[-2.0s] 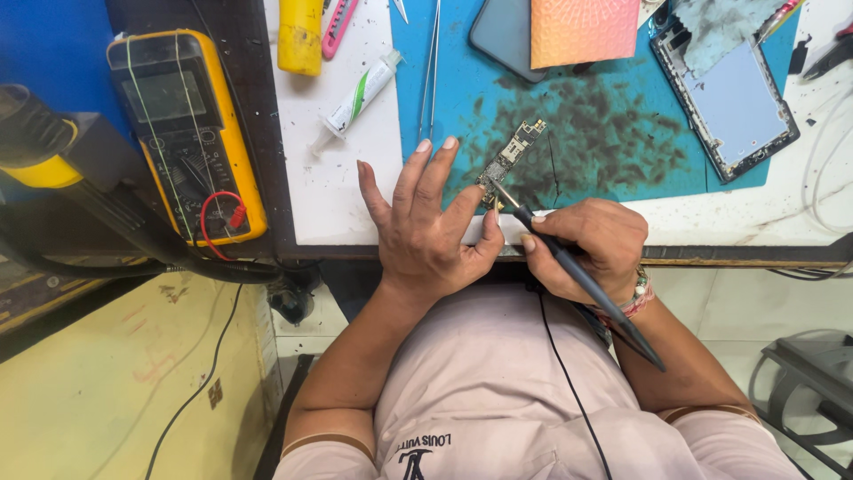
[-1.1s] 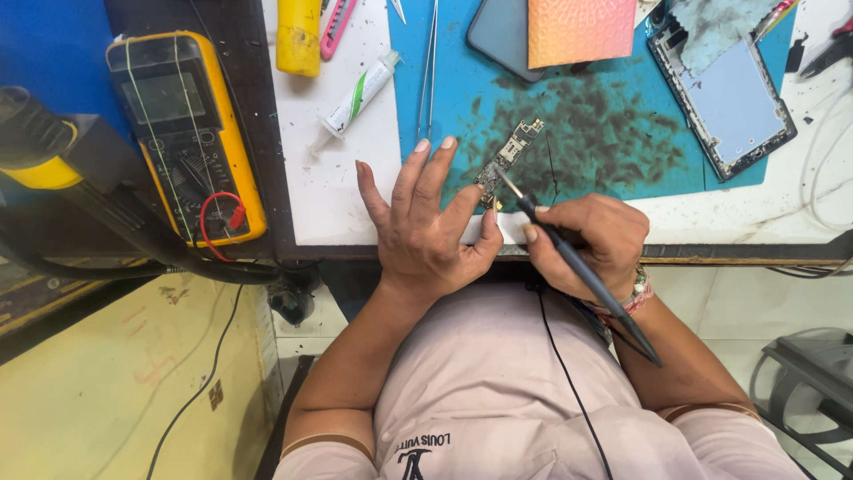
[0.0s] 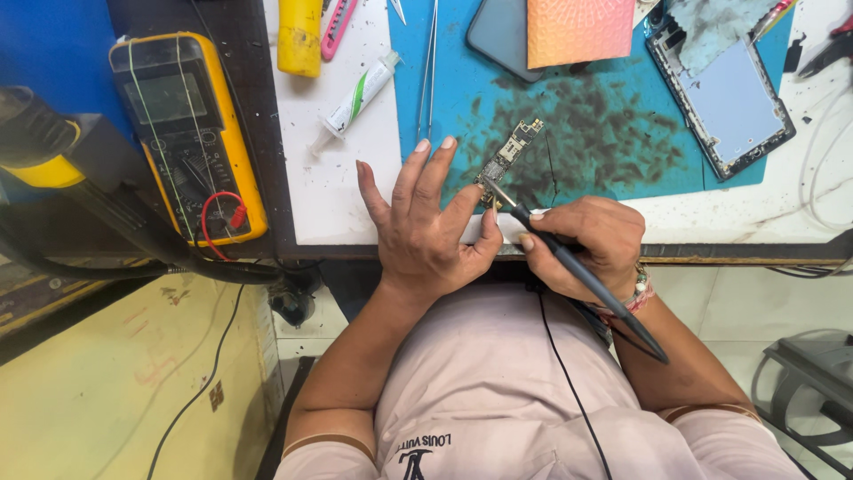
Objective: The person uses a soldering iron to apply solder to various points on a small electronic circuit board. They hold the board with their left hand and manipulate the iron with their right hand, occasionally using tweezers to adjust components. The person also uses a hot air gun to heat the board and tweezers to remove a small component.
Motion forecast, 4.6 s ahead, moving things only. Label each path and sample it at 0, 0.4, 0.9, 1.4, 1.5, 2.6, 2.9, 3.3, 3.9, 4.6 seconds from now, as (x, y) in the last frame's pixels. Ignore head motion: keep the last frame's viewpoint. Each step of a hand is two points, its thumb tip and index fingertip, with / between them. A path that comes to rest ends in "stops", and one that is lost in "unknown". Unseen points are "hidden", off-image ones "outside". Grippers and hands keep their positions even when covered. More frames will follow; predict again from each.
soldering iron: (565, 259) (572, 243) (556, 243) (593, 251) (592, 250) (582, 246) stops
small circuit board: (505, 157) (505, 160) (490, 178) (495, 170) (497, 171) (494, 160) stops
left hand: (490, 209)/(472, 194) (490, 211)/(465, 189) (510, 237)/(506, 201) (478, 201)/(476, 159) (478, 201)/(478, 158) (471, 199)/(481, 173) stops
right hand: (528, 231)/(541, 218) (531, 218)/(545, 194) (515, 215)/(527, 176) (561, 216)/(573, 197) (558, 215)/(572, 196) (540, 216)/(557, 211) stops

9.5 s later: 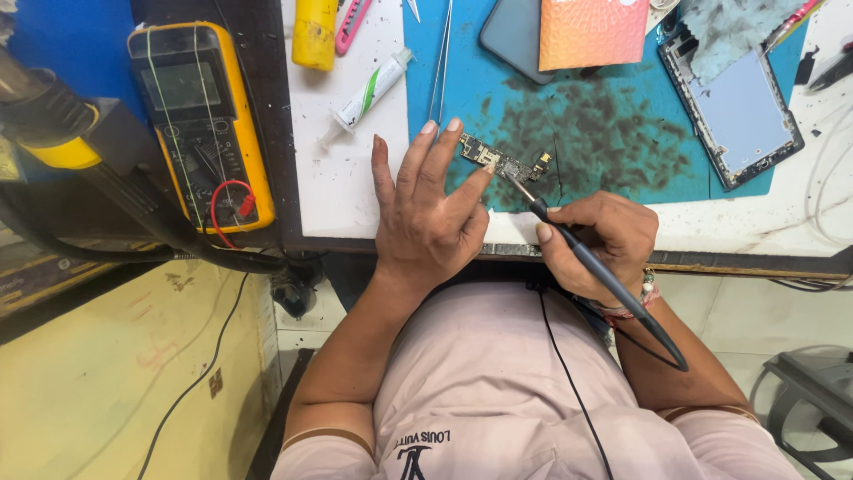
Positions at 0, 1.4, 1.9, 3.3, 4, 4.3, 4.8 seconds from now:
soldering iron: (582, 253) (580, 251) (601, 250) (576, 253) stops
right hand: (543, 220)/(560, 213) (542, 218)/(558, 210) (560, 216)/(572, 205) (534, 216)/(554, 208) stops

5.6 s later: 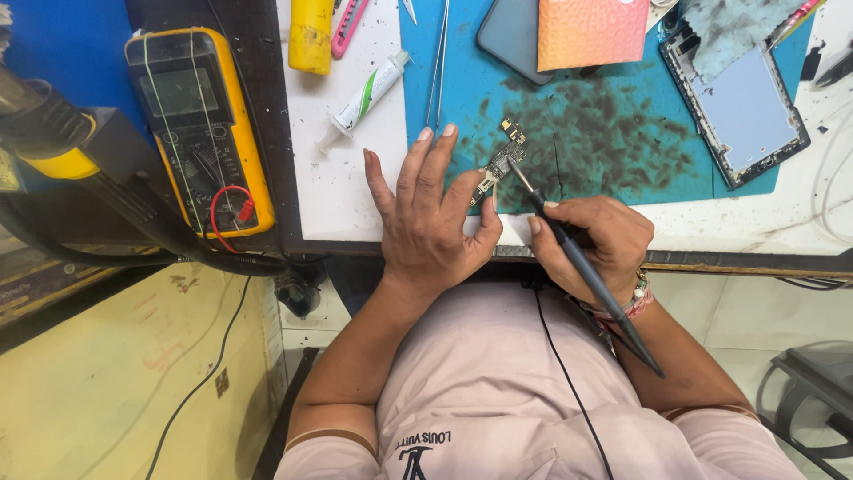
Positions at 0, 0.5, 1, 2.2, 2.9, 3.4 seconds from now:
soldering iron: (574, 255) (570, 256) (568, 257) (567, 258) (625, 220) (611, 223)
left hand: (488, 198)/(475, 178) (487, 198)/(475, 178) (487, 199)/(475, 178) (488, 199)/(476, 177) (487, 202)/(476, 180) (440, 163)/(418, 131)
right hand: (533, 217)/(553, 209) (531, 219)/(551, 208) (530, 219)/(548, 208) (528, 224)/(545, 212) (614, 191)/(630, 168) (613, 220)/(620, 199)

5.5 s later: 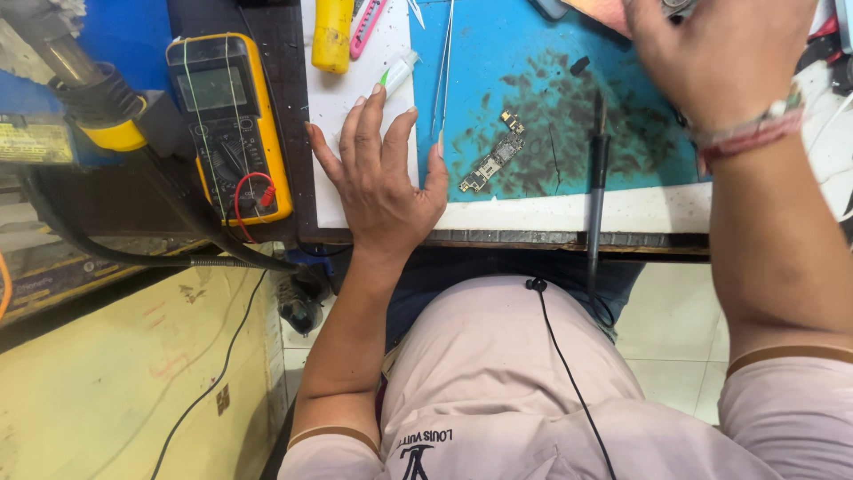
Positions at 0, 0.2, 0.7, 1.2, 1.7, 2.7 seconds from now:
soldering iron: (596, 200) (596, 200) (596, 200) (612, 192) (603, 185) (606, 207)
left hand: (434, 149)/(412, 115) (434, 148)/(411, 110) (436, 134)/(410, 98) (446, 160)/(425, 131) (528, 428)/(545, 457) (528, 384)/(561, 423)

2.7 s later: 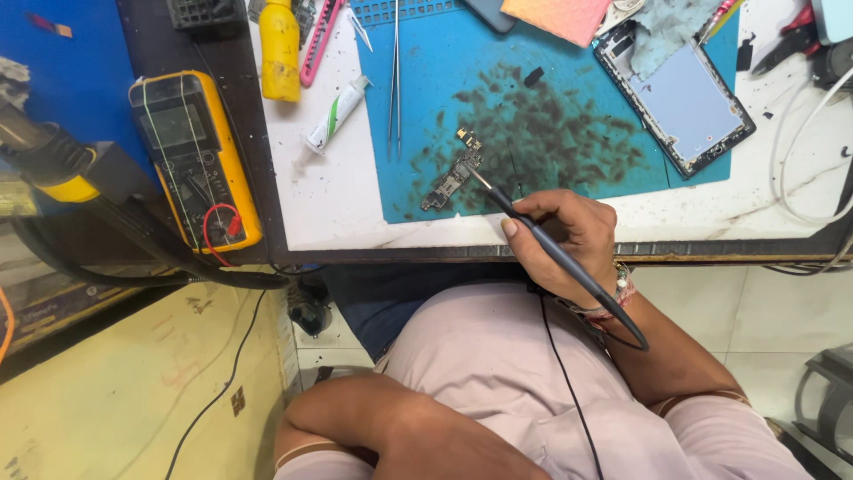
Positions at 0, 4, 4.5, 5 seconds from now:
right hand: (513, 217)/(523, 205) (518, 222)/(534, 214) (516, 224)/(534, 215) (523, 231)/(538, 223)

